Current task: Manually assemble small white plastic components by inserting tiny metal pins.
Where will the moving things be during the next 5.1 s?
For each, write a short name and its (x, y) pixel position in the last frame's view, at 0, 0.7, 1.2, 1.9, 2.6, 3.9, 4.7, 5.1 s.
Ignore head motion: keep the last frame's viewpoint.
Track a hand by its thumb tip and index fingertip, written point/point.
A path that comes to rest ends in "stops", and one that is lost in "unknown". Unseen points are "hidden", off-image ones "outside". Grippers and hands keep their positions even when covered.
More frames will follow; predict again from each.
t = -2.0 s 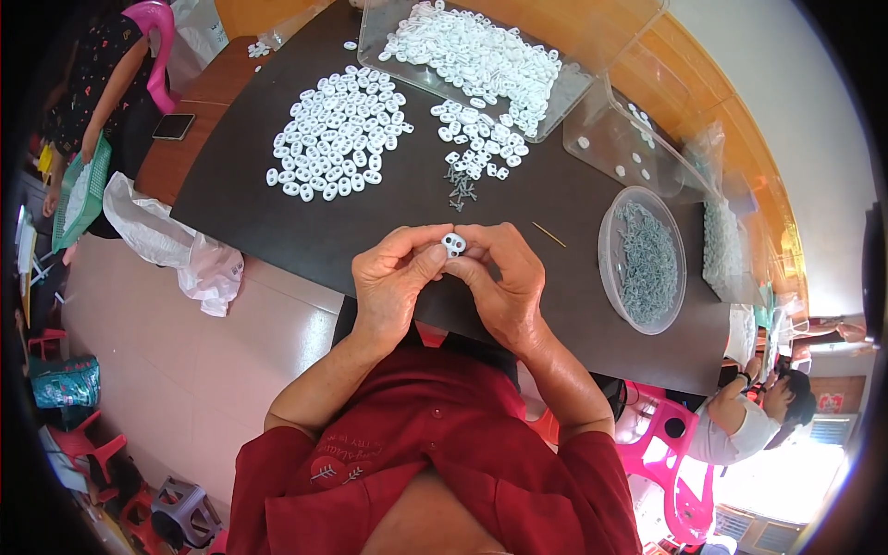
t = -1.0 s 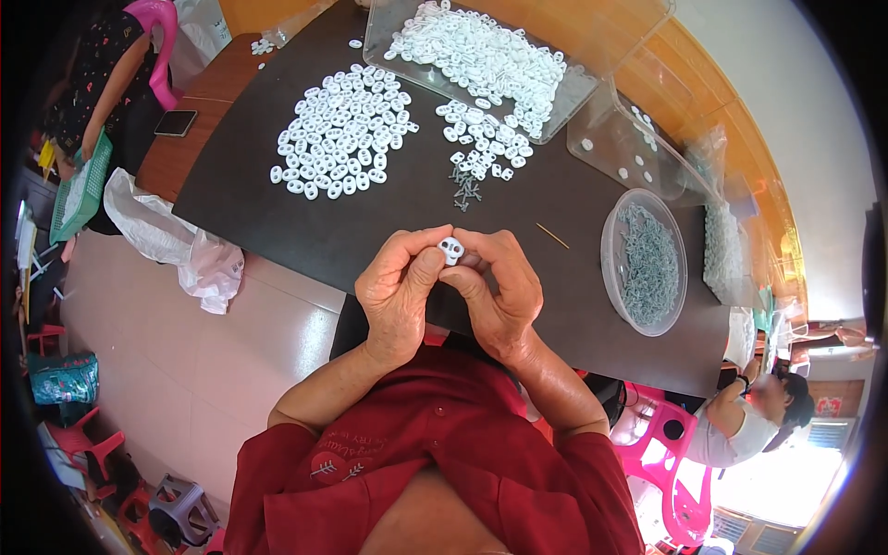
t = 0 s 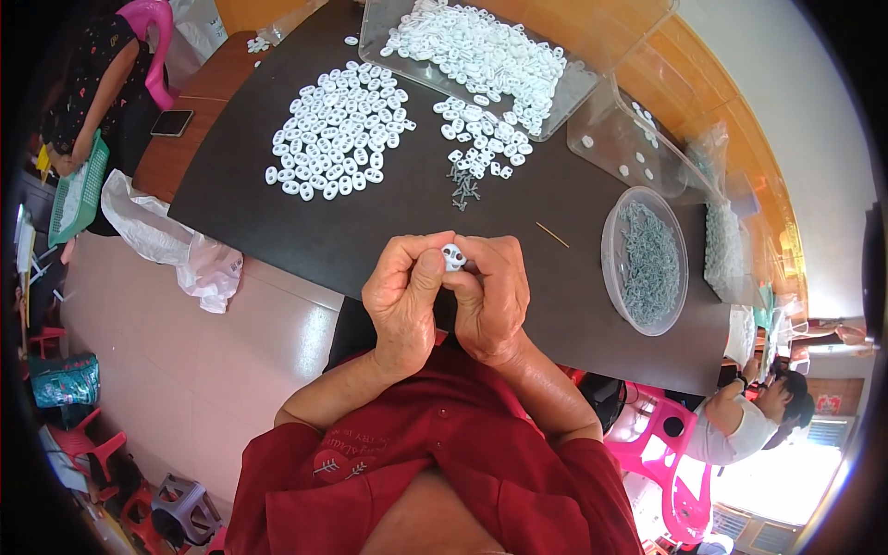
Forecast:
white two-hole cord lock: (452, 257) (450, 264) (544, 220) hidden hidden hidden hidden hidden
small white plastic insert: (506, 172) (506, 172) (506, 172) (506, 172) (477, 207) (429, 234) (434, 242) (433, 244)
left hand: (433, 253)/(444, 239) (437, 264)/(443, 251) (443, 254)/(439, 214) (433, 216)/(436, 199) (454, 221)/(455, 205) (431, 234)/(436, 234) (436, 243)/(440, 237) (434, 244)/(439, 237)
right hand: (445, 263)/(463, 239) (443, 268)/(456, 250) (563, 221)/(569, 215) (526, 167)/(524, 156) (489, 208)/(488, 210) (513, 221)/(509, 209) (490, 197)/(492, 191) (504, 202)/(503, 193)

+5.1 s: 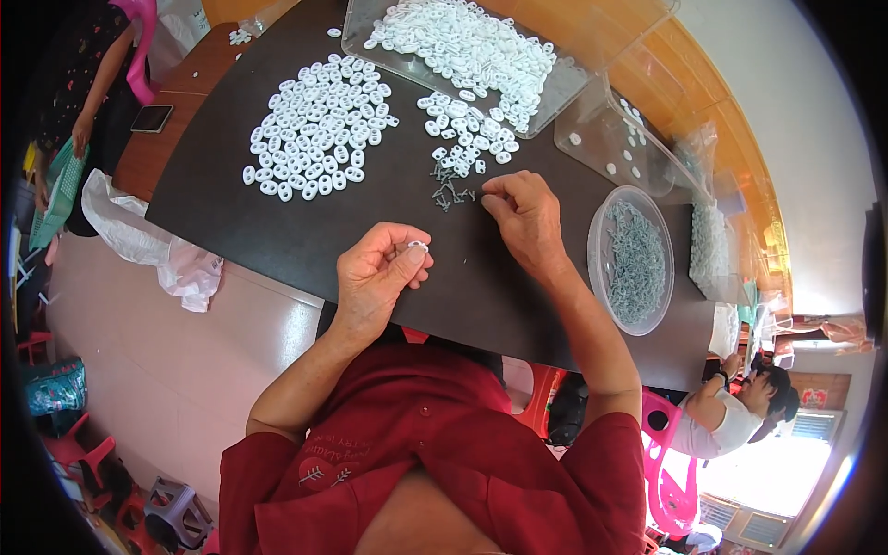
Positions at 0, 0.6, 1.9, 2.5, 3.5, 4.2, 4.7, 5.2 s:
small white plastic insert: (418, 247) hidden (420, 243) (425, 258) (438, 269) (433, 273) (432, 273) (431, 265)
tiny metal spring pin: hidden (463, 201) (436, 240) hidden (448, 262) stops
right hand: (490, 202)/(490, 193) (476, 203)/(479, 200) (448, 239)/(447, 220) (452, 256)/(452, 246) (457, 268)/(463, 248) unknown

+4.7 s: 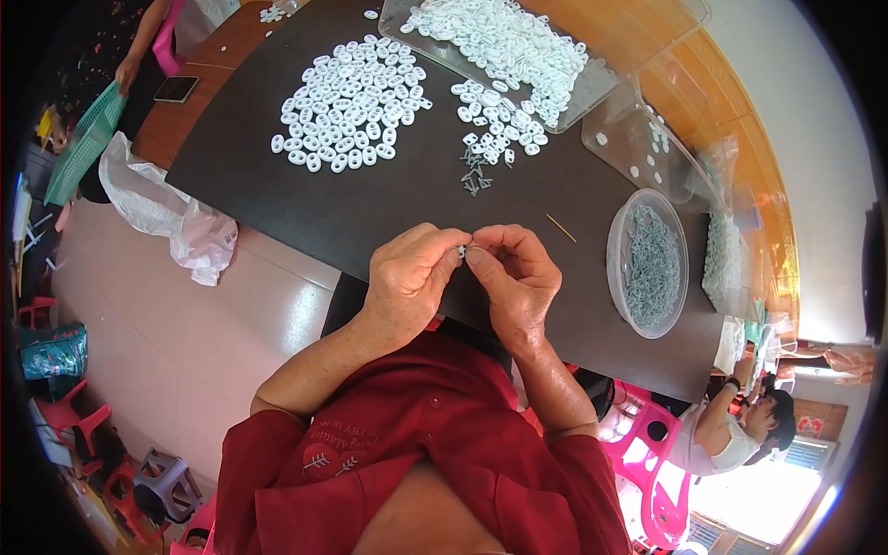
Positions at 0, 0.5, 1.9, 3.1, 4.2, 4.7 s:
small white plastic insert: (459, 251) (459, 243) (460, 241) hidden (462, 235) (457, 233)
tiny metal spring pin: (468, 248) (467, 242) hidden hidden (473, 233) (468, 228)
white oval plastic shell: (533, 148) (533, 148) (533, 148) (531, 173) (487, 213) (485, 228)
left hand: (455, 250)/(466, 239) (455, 248)/(466, 221) (460, 248)/(470, 211) unknown
right hand: (473, 254)/(480, 235) (477, 247)/(480, 233) (474, 242)/(470, 243) (540, 177)/(540, 166) (488, 213)/(482, 203) (491, 224)/(485, 212)

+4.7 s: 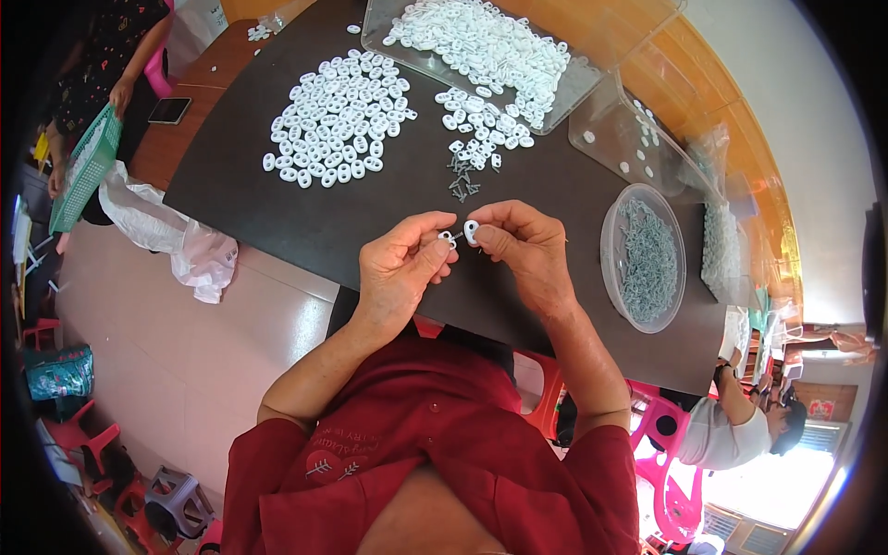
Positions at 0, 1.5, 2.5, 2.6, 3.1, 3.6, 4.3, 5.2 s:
small white plastic insert: (447, 240) (443, 240) (454, 245) (454, 245) (460, 245) (459, 250) stops
white oval plastic shell: (472, 233) (448, 234) (458, 240) (460, 240) (465, 240) (463, 242) (467, 247) (469, 246)
right hand: (480, 229)/(473, 218) (466, 237)/(455, 223) (472, 241)/(467, 228) (473, 244)/(469, 229) (466, 257)/(471, 228) (460, 264)/(465, 234) (470, 257)/(473, 233) (469, 261)/(475, 236)

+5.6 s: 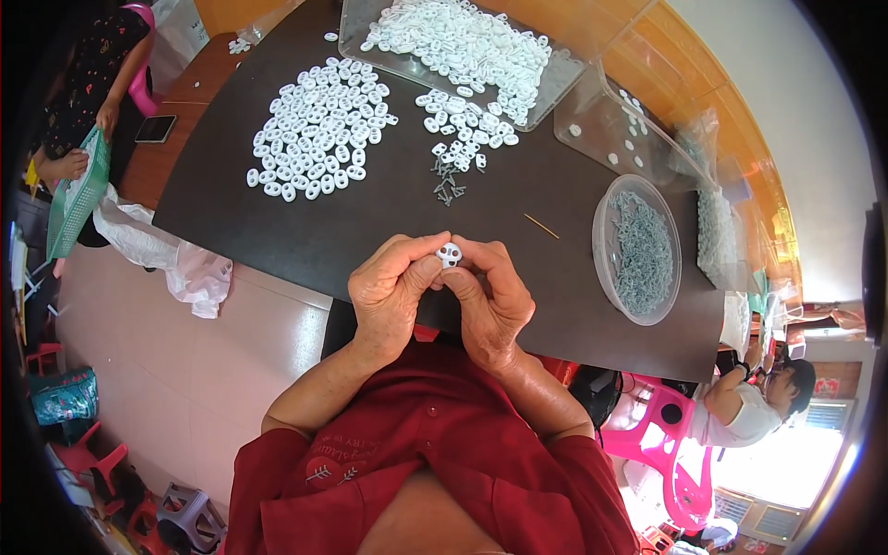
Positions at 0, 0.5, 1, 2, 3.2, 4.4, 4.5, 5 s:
left hand: (441, 261)/(448, 236) (440, 266)/(444, 244) (442, 270)/(447, 253) (443, 260)/(443, 221) (411, 218)/(415, 204) (483, 169)/(481, 166) (486, 169)/(488, 166) (499, 172)/(501, 168)
right hand: (451, 269)/(455, 241) (443, 269)/(456, 246) (438, 277)/(457, 254) (475, 256)/(480, 243) (483, 171)/(490, 175) (528, 222)/(531, 208) (528, 222)/(531, 210) (541, 224)/(543, 212)

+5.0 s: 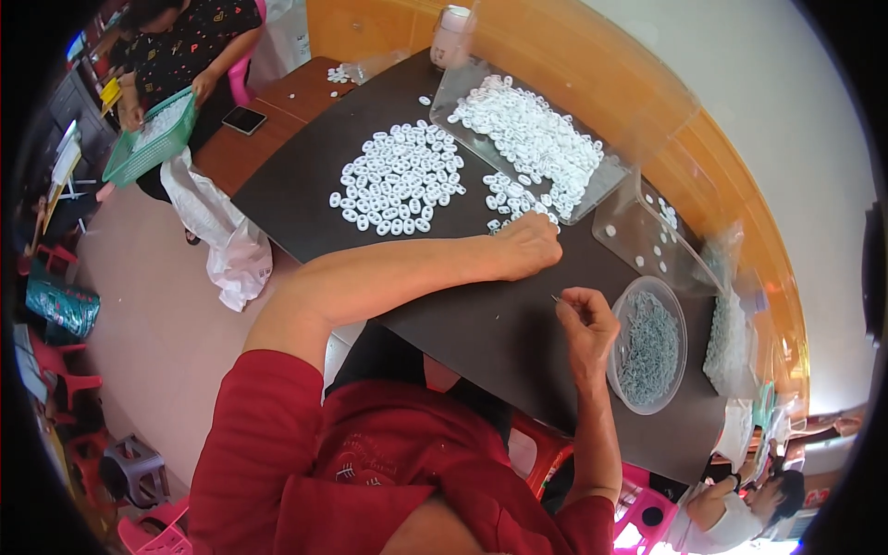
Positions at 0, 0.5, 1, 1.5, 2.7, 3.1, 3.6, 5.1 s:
tiny metal spring pin: (555, 297) (554, 298) (553, 296) (557, 301) (512, 308) hidden hidden (487, 285)
small white plastic insert: hidden hidden hidden hidden (507, 301) (500, 296) (494, 295) (478, 282)
left hand: (537, 254)/(539, 252) (543, 281)/(547, 279) (523, 298)/(532, 293) (529, 302)/(535, 295) (508, 303)/(508, 306) (498, 300)/(503, 300) (494, 297)/(500, 296) (476, 281)/(480, 280)
right hand: (562, 304)/(566, 295) (564, 304)/(565, 297) (561, 305)/(562, 298) (564, 309)/(567, 300) (516, 314)/(519, 301) (512, 305)/(515, 297) (507, 300)/(508, 304) (537, 241)/(541, 235)

